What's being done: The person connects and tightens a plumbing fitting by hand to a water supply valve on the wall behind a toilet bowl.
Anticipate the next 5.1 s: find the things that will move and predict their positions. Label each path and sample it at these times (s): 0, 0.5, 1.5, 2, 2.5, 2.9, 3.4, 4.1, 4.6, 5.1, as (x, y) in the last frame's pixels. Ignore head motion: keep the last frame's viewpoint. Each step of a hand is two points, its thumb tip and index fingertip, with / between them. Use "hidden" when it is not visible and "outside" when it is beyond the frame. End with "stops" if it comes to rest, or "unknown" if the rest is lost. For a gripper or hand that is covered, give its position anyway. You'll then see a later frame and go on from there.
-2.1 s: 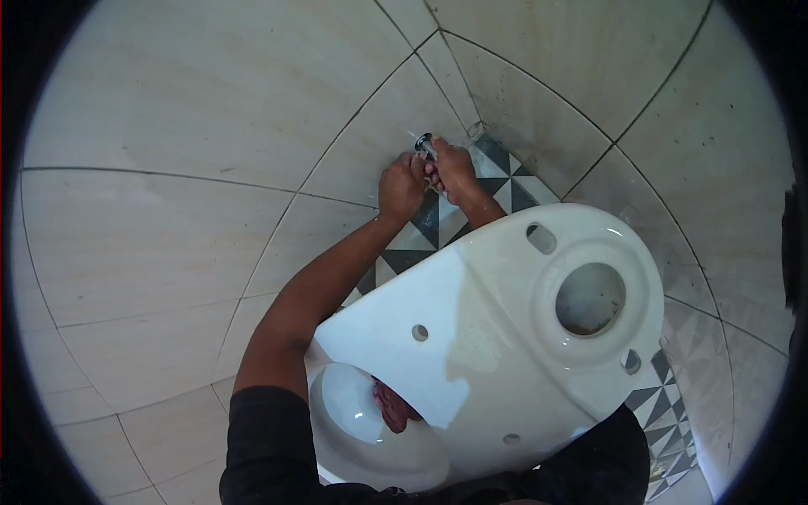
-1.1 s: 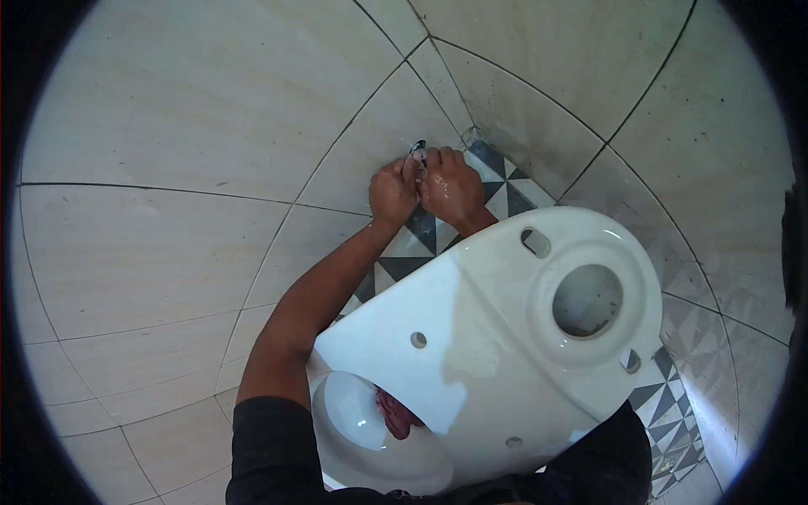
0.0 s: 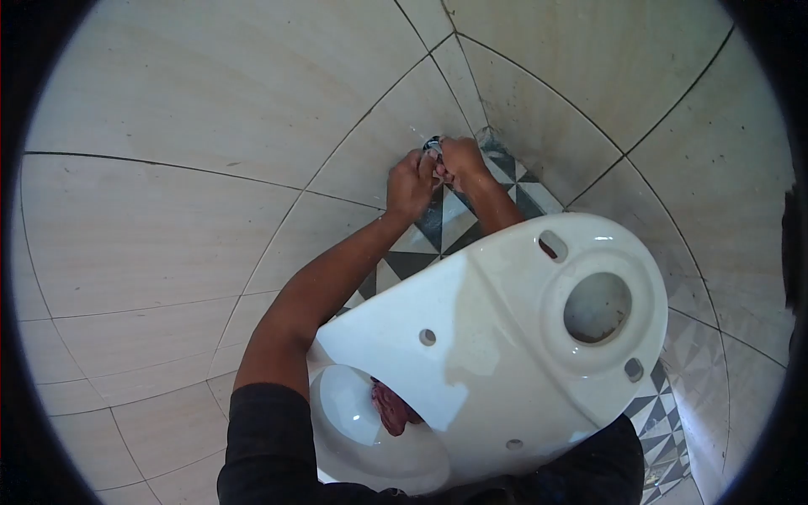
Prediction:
right hand: (437, 137)/(435, 152) (442, 167)/(451, 157) (431, 144)/(441, 157) (440, 138)/(434, 159) (439, 168)/(447, 153) (437, 164)/(446, 158) (435, 153)/(447, 158) (443, 142)/(440, 164) (447, 149)/(434, 172) (447, 150)/(440, 168)

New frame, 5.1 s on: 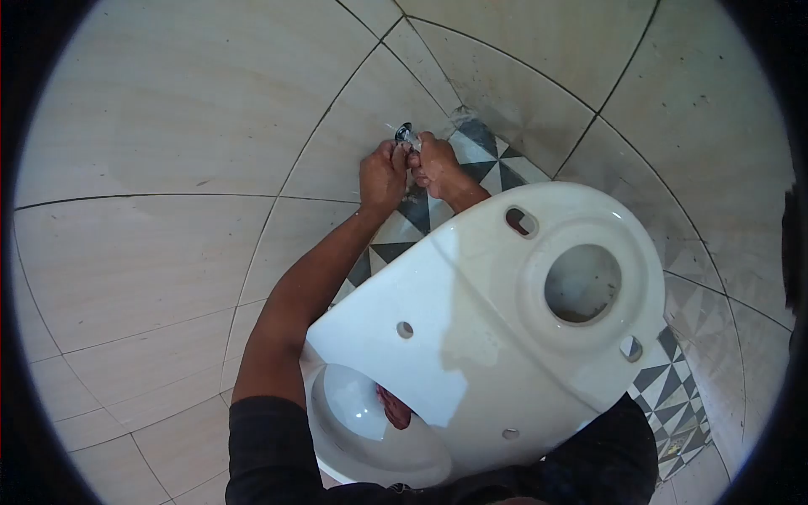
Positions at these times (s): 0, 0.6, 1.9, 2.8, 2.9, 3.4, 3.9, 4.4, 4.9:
right hand: (420, 135)/(414, 153) (409, 157)/(418, 143) (408, 136)/(408, 150) (406, 129)/(418, 127) (407, 127)/(418, 127) (413, 128)/(411, 135) (411, 130)/(407, 141) (413, 133)/(408, 146) (414, 152)/(422, 142)

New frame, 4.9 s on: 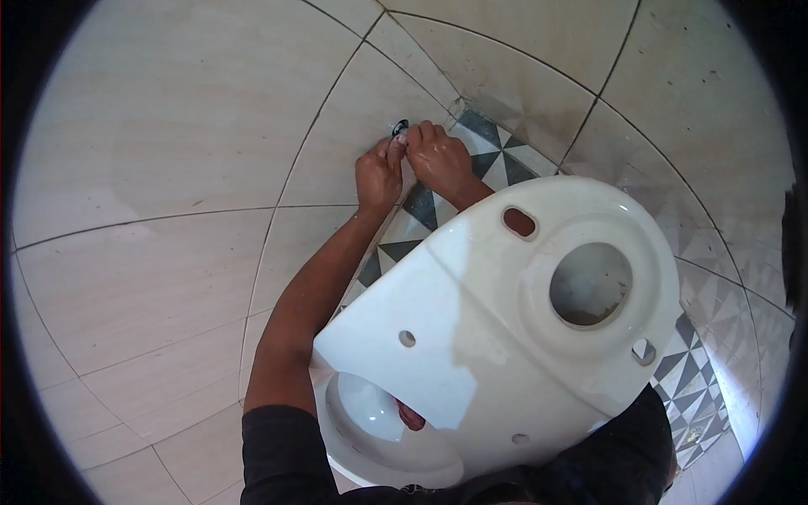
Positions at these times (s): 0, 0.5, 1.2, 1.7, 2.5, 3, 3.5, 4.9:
right hand: (411, 147)/(418, 137) (399, 137)/(416, 139) (410, 122)/(415, 147) (413, 125)/(404, 139) (408, 146)/(415, 137) (407, 142)/(412, 135) (402, 143)/(413, 137) (410, 150)/(415, 133)

